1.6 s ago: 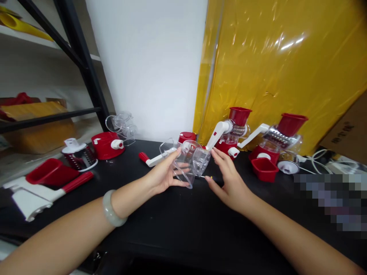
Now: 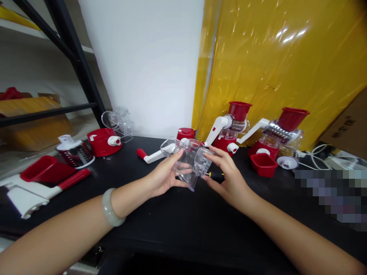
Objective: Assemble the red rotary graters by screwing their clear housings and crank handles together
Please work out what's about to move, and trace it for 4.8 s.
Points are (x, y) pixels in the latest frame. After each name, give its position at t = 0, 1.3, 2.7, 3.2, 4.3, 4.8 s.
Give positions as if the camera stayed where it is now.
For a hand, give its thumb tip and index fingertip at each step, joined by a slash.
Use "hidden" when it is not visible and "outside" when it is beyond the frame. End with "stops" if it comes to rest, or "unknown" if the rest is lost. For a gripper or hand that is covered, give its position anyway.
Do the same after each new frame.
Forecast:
clear plastic grater housing: (186, 161) (188, 162) (188, 155) (215, 133) (227, 129) (227, 133)
small clear plastic mounting piece: (202, 163) (205, 163) (203, 158) (238, 146) (246, 143) (248, 149)
left hand: (183, 149)/(188, 157) (185, 150)/(190, 160) (183, 142)/(186, 150) (225, 126)/(199, 123) (241, 125)/(214, 117) (243, 127)/(213, 121)
right hand: (206, 174)/(203, 155) (207, 181)/(202, 158) (206, 171)/(209, 150) (226, 161)/(259, 145) (228, 159)/(260, 144) (237, 154)/(267, 137)

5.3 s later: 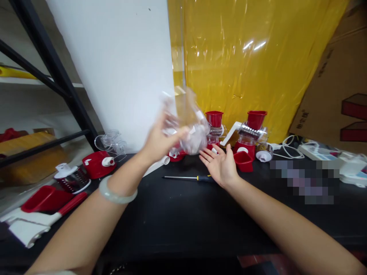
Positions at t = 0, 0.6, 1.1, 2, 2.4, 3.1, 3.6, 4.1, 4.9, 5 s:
clear plastic grater housing: (183, 118) (176, 146) (184, 149) (172, 148) (184, 152) (191, 150) (177, 155) (157, 153) (164, 161) (164, 161)
small clear plastic mounting piece: (195, 142) (183, 159) (189, 165) (177, 164) (188, 166) (195, 163) (183, 166) (175, 160) (181, 164) (181, 165)
left hand: (191, 135)/(179, 110) (175, 142)/(167, 128) (179, 151)/(171, 130) (175, 150)/(165, 130) (182, 155)/(170, 132) (178, 169)/(185, 147) (180, 176)/(181, 155) (171, 165)/(172, 158) (180, 177)/(175, 164) (180, 178)/(175, 164)
right hand: (226, 145)/(209, 141) (201, 158)/(199, 150) (197, 160)/(193, 148) (208, 153)/(197, 145) (202, 157)/(192, 149) (187, 170)/(195, 155) (182, 176)/(189, 165) (183, 176)/(187, 155) (183, 173)/(187, 157) (183, 173)/(187, 157)

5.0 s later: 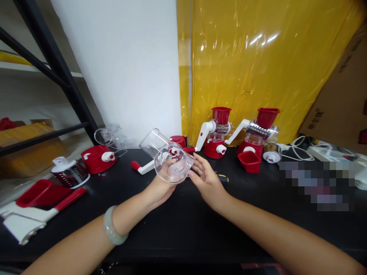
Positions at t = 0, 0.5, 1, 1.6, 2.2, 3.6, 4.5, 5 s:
clear plastic grater housing: (167, 158) (169, 158) (168, 158) (168, 161) (168, 157) (171, 153) (176, 153) (177, 153)
small clear plastic mounting piece: (186, 163) (188, 163) (189, 163) (190, 164) (189, 162) (186, 167) (188, 169) (189, 171)
left hand: (184, 176)/(179, 161) (187, 174)/(181, 161) (186, 178)/(178, 160) (186, 182)/(175, 162) (187, 173)/(180, 160) (186, 172)/(186, 162) stops
right hand: (188, 171)/(192, 155) (187, 171)/(193, 155) (189, 171)/(192, 155) (188, 177)/(193, 155) (196, 167)/(198, 152) (196, 176)/(187, 175) (194, 174)/(189, 173) (192, 170)/(198, 173)

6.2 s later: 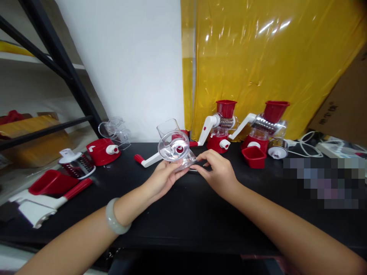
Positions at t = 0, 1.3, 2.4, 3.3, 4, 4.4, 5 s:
clear plastic grater housing: (174, 146) (173, 146) (174, 153) (170, 149) (175, 150) (176, 151) (165, 145)
small clear plastic mounting piece: (189, 161) (188, 162) (189, 164) (191, 158) (197, 160) (196, 160) (209, 153)
left hand: (184, 160)/(186, 155) (183, 161)/(185, 154) (179, 155)/(188, 152) (180, 162)/(179, 155) (185, 165)/(176, 152) (184, 163)/(174, 153) (174, 152)/(165, 148)
right hand: (193, 164)/(197, 162) (193, 164)/(194, 164) (183, 173)/(189, 147) (189, 171)/(196, 143) (202, 167)/(204, 142) (202, 163)/(201, 141) (211, 145)/(205, 140)

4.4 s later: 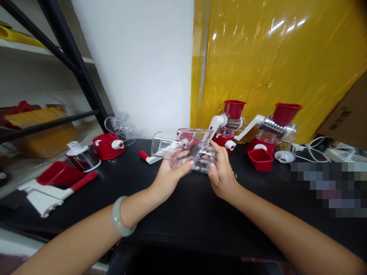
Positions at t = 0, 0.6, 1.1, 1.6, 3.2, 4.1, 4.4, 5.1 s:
clear plastic grater housing: (183, 149) (172, 142) (171, 142) (171, 140) (104, 156) (114, 135) (134, 134) (137, 137)
small clear plastic mounting piece: (204, 159) (215, 153) (216, 153) (216, 153) (154, 145) (154, 150) stops
white crank handle with red grip: (157, 156) (157, 156) (157, 156) (157, 156) (157, 156) (151, 161) (158, 165) (165, 161)
left hand: (192, 161)/(181, 150) (181, 150)/(171, 145) (179, 155)/(166, 140) (178, 153)/(164, 140) (113, 166)/(98, 152) (124, 146)/(106, 135) (144, 143)/(128, 134) (145, 143)/(128, 137)
right hand: (210, 162)/(210, 140) (218, 144)/(212, 140) (215, 146)/(215, 145) (207, 155)/(210, 146) (151, 143)/(154, 138) (150, 170)/(152, 163) (158, 171)/(156, 166) (208, 154)/(209, 162)

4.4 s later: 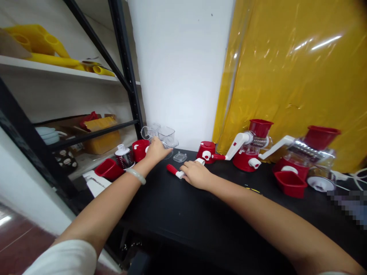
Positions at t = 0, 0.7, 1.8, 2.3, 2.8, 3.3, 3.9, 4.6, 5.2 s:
white crank handle with red grip: (185, 171) (189, 169) (183, 149) (185, 153) (186, 155) (186, 155) (185, 154) stops
screwdriver with dark and yellow handle: (249, 189) (249, 189) (240, 160) (237, 163) (237, 164) (234, 164) (233, 164) (236, 163) (234, 165)
left hand: (173, 150)/(161, 141) (173, 150)/(160, 143) (188, 151)/(186, 149) (190, 154)/(188, 151) (192, 157)/(190, 153) (191, 157)/(189, 154) (191, 156)/(189, 153) (192, 156)/(190, 152) (190, 155)/(188, 150)
right hand: (184, 176)/(182, 172) (234, 168)/(235, 175) (248, 168)/(249, 164) (245, 169)/(249, 165) (245, 170)/(247, 167) (244, 172)/(240, 165) (252, 174)/(238, 167) (247, 169)/(252, 166) (247, 161)/(253, 181)

